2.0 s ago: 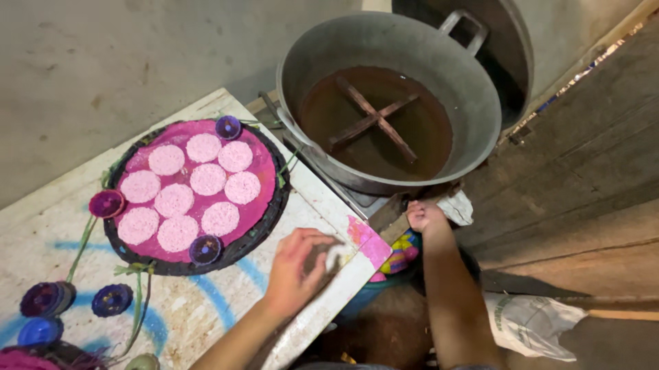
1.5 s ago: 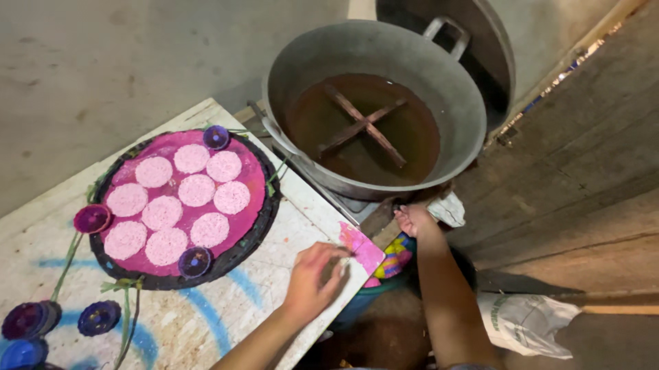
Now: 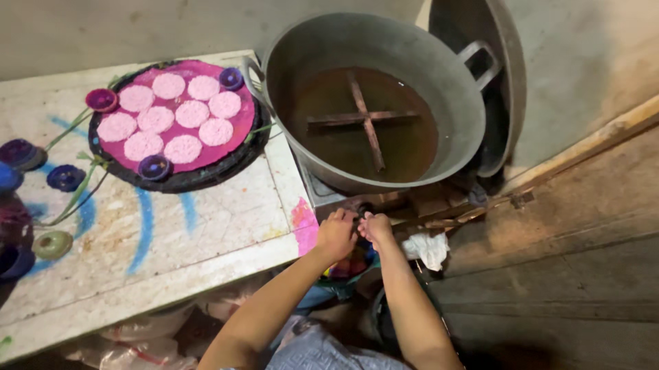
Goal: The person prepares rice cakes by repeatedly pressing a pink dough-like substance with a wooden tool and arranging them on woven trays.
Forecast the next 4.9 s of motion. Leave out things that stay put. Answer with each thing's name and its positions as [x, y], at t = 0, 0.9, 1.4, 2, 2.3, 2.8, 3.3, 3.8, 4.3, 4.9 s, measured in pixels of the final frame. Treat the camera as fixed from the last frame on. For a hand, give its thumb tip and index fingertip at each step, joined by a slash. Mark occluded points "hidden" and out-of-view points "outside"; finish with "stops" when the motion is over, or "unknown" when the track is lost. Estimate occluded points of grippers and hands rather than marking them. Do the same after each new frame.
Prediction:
left hand: [354, 235]/[355, 217] [349, 230]/[349, 218] [290, 253]/[289, 239] outside outside outside outside outside outside outside
right hand: [365, 212]/[360, 221] [362, 208]/[354, 218] [326, 230]/[316, 232] outside outside outside outside outside outside outside

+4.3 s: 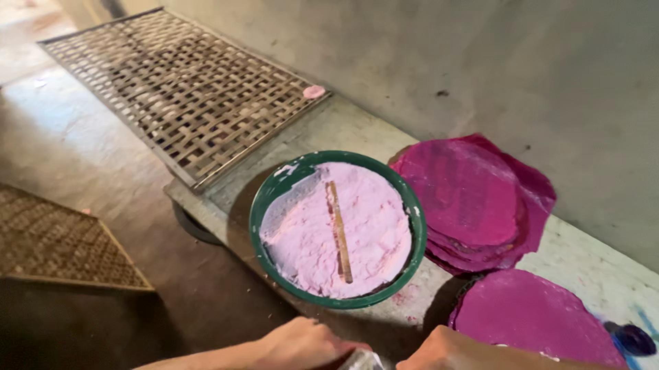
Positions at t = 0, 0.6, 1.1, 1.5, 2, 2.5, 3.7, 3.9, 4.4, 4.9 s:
wooden dough press with brass nozzle: [362, 361] [291, 233] [265, 201] [256, 206] [263, 195] [348, 223] [339, 217] [319, 209] [307, 184] [306, 187]
flat wooden spatula: [339, 232] [339, 232] [343, 209] [332, 214] [370, 281] [385, 228] [358, 235] [381, 233] [362, 240] [411, 210]
left hand: [336, 354]/[358, 348] [308, 266]/[311, 253] [281, 219]/[273, 204] [277, 217]/[260, 198] [280, 201]/[258, 179] [350, 241]/[343, 201] [349, 241]/[343, 197] [324, 214]/[317, 188] [314, 196]/[299, 164] [312, 213]/[313, 194]
right hand: outside [380, 192]/[383, 157] [356, 241]/[351, 227] [353, 234]/[336, 214] [394, 287]/[363, 274] [410, 239]/[401, 233] [384, 239]/[379, 227] [412, 246]/[396, 226] [379, 252]/[368, 232] [414, 229]/[408, 207]

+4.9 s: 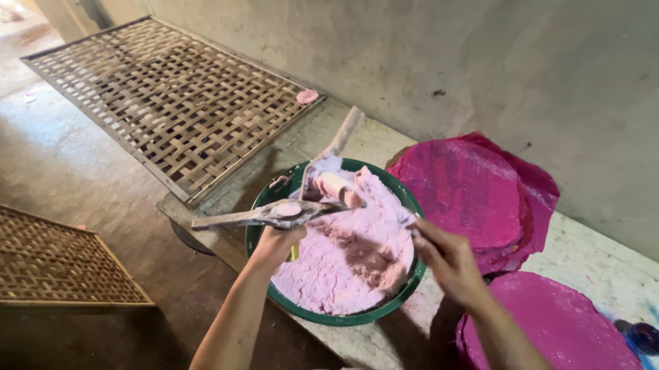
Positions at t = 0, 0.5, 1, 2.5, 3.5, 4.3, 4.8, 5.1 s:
wooden dough press with brass nozzle: [301, 203] [275, 207] [505, 343] outside [555, 364] outside outside outside
flat wooden spatula: [410, 222] [375, 227] [351, 231] stops
left hand: [308, 230]/[308, 210] [285, 243]/[290, 232] outside/[457, 338] [491, 301]/[511, 299] [484, 275]/[495, 282] [494, 283]/[513, 291] outside/[518, 348] outside/[521, 351]
right hand: [414, 244]/[407, 221] [392, 248]/[388, 224] [612, 342]/[621, 246] outside outside outside outside outside

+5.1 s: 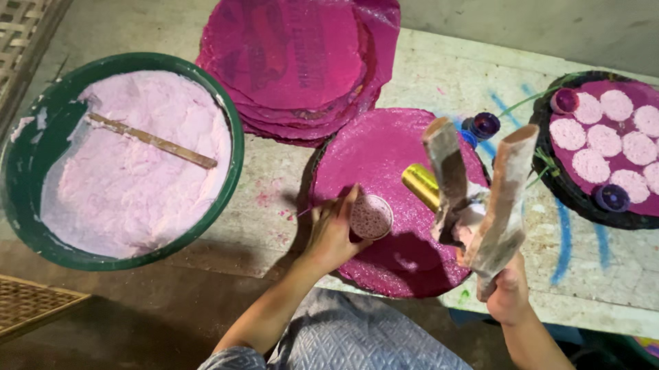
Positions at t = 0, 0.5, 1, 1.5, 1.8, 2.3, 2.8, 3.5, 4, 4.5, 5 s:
wooden dough press with brass nozzle: [476, 211] [499, 222] [504, 226] [508, 232] [517, 229] [519, 221] [396, 182] [354, 156] [338, 142] [349, 138] [355, 136]
white ring mold: [370, 217] [371, 220] [373, 218] [370, 216] [373, 217] [360, 173] [353, 177] stops
left hand: [372, 245]/[354, 182] [357, 242]/[348, 224] [362, 221]/[362, 221] [342, 234]/[355, 219] [371, 244]/[363, 184] [365, 200]/[347, 145] [299, 125]/[358, 106] [268, 121]/[289, 128] [257, 100]/[276, 112] [274, 102]/[292, 110] [301, 106]/[325, 100]
right hand: [515, 279]/[470, 237] [530, 288]/[487, 250] [532, 291]/[493, 244] [535, 298]/[492, 249] [539, 298]/[497, 238] [543, 287]/[502, 228] [443, 212]/[431, 228] [387, 152]/[409, 181] [372, 144]/[383, 164] [387, 137]/[403, 162] [398, 150]/[399, 170]

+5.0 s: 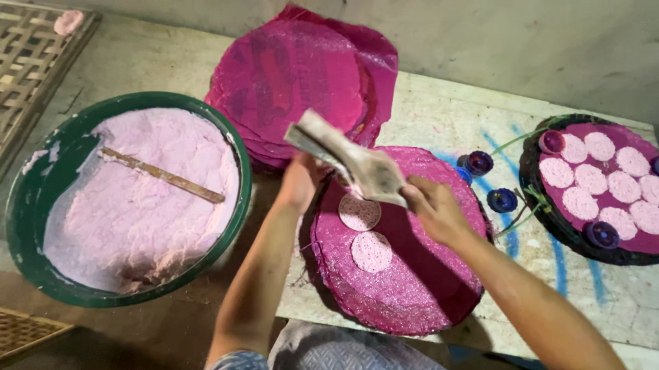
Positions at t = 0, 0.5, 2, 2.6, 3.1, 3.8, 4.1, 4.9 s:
wooden dough press with brass nozzle: [362, 171] [499, 201] [66, 244] outside outside [76, 228] [87, 225] [50, 186]
white ring mold: [359, 211] [361, 208] [372, 169] stops
flat wooden spatula: [163, 176] [163, 176] [163, 176] [175, 142] [162, 220] [205, 183] [167, 214] [179, 207]
left hand: [313, 143]/[334, 137] [359, 232]/[361, 173] [88, 289]/[120, 270] [16, 224]/outside outside [99, 223]/[52, 187] [107, 236]/[99, 216] [76, 192]/[26, 164]
right hand: [405, 184]/[405, 203] [528, 250]/[485, 247] [134, 127]/[90, 140] [154, 157]/[160, 152] [123, 249]/[93, 245] [168, 201]/[165, 194] [161, 234]/[147, 224] [164, 240]/[149, 215]

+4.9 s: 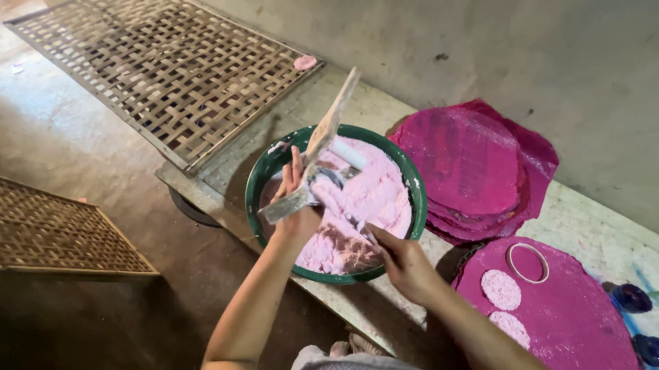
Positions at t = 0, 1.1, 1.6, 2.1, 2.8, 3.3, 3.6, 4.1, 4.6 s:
wooden dough press with brass nozzle: [314, 177] [337, 213] [302, 174] [477, 277] outside outside outside outside [586, 347]
white ring mold: [527, 263] [527, 263] [527, 263] [527, 263] [527, 263] [527, 263] [527, 263] [489, 303] [519, 302]
flat wooden spatula: [360, 226] [358, 230] [352, 239] [362, 213] stops
round woven tray with magenta liner: [543, 311] [543, 311] [543, 311] [543, 311] [543, 311] [536, 357] [557, 360] [569, 340] [569, 340]
left hand: [324, 187]/[313, 158] [346, 229]/[340, 201] [294, 167]/[281, 158] [433, 325]/[454, 300] outside [487, 263]/[484, 251] [461, 323]/[448, 298] [481, 330]/[487, 270] [535, 295]/[531, 260]
right hand: [374, 249]/[366, 225] [391, 242]/[391, 238] [372, 262]/[361, 241] [568, 262]/[492, 205] outside outside outside outside outside

